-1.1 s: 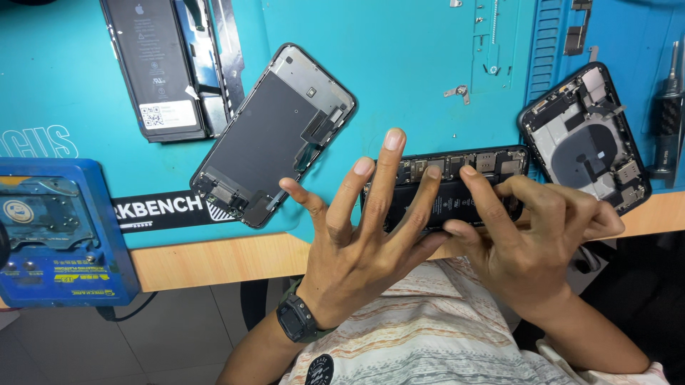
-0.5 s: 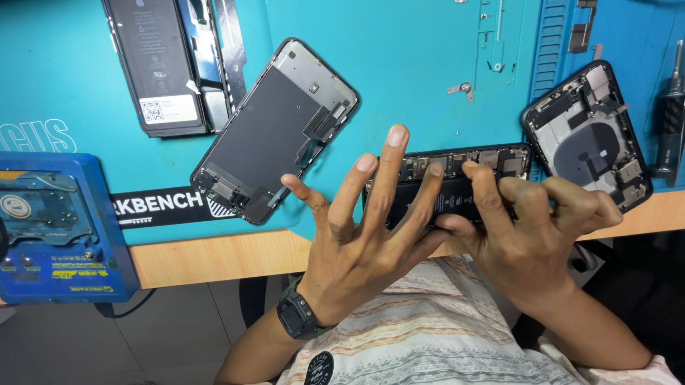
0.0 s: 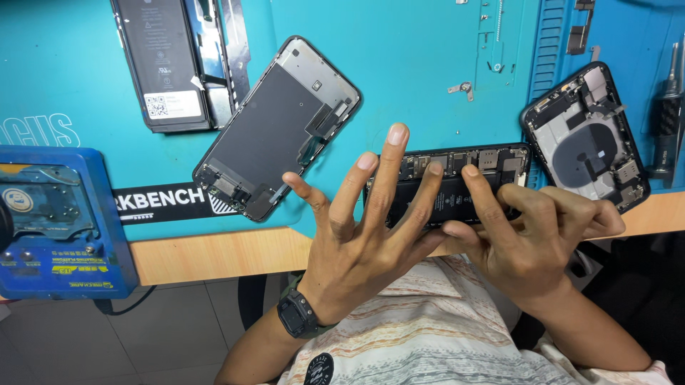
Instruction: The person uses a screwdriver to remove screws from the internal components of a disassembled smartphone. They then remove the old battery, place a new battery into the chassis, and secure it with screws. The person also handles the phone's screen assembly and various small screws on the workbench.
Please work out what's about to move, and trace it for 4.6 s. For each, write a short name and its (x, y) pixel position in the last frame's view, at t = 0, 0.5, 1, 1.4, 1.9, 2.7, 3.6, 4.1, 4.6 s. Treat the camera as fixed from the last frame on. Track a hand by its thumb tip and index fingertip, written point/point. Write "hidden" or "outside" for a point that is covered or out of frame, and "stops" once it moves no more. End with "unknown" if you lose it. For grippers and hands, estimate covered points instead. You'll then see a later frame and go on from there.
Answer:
black precision screwdriver: (667, 121) (667, 121) (667, 121) (667, 121) (667, 121) (684, 112) (683, 188) (638, 228) (614, 251)
left hand: (471, 233)/(442, 166) (475, 236)/(444, 168) (468, 234)/(443, 168) (461, 229)/(444, 168) (449, 192)/(475, 177) (426, 125)/(498, 107) (477, 161)/(502, 145) (493, 204)/(440, 156) (479, 217)/(435, 171)
right hand: (446, 230)/(470, 172) (446, 231)/(471, 170) (453, 232)/(472, 168) (452, 218)/(473, 171) outside (657, 121)/outside (657, 190)/outside (603, 214)/(656, 206) (581, 226)/(634, 219)

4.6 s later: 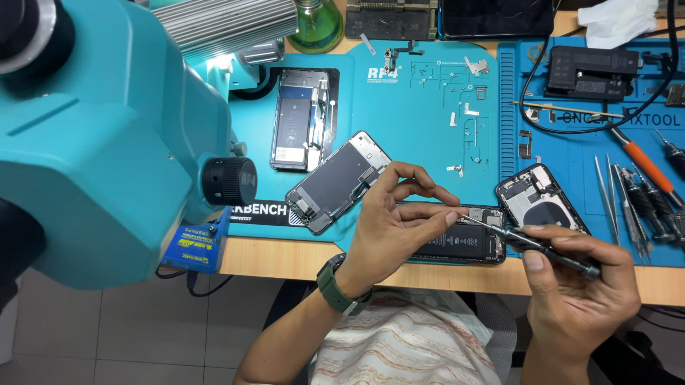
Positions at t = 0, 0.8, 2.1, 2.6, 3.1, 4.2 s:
black precision screwdriver: (537, 246) (524, 244) (528, 247) (529, 249) (540, 241) (503, 208)
left hand: (454, 215)/(430, 190) (443, 221)/(425, 195) (451, 222)/(431, 193) (456, 226)/(435, 195) (464, 220)/(456, 188) (441, 203)/(473, 180)
right hand: (529, 246)/(562, 243) (522, 246)/(552, 244) (526, 251)/(559, 252) (529, 251)/(559, 255) (533, 237)/(564, 239) (500, 208)/(506, 197)

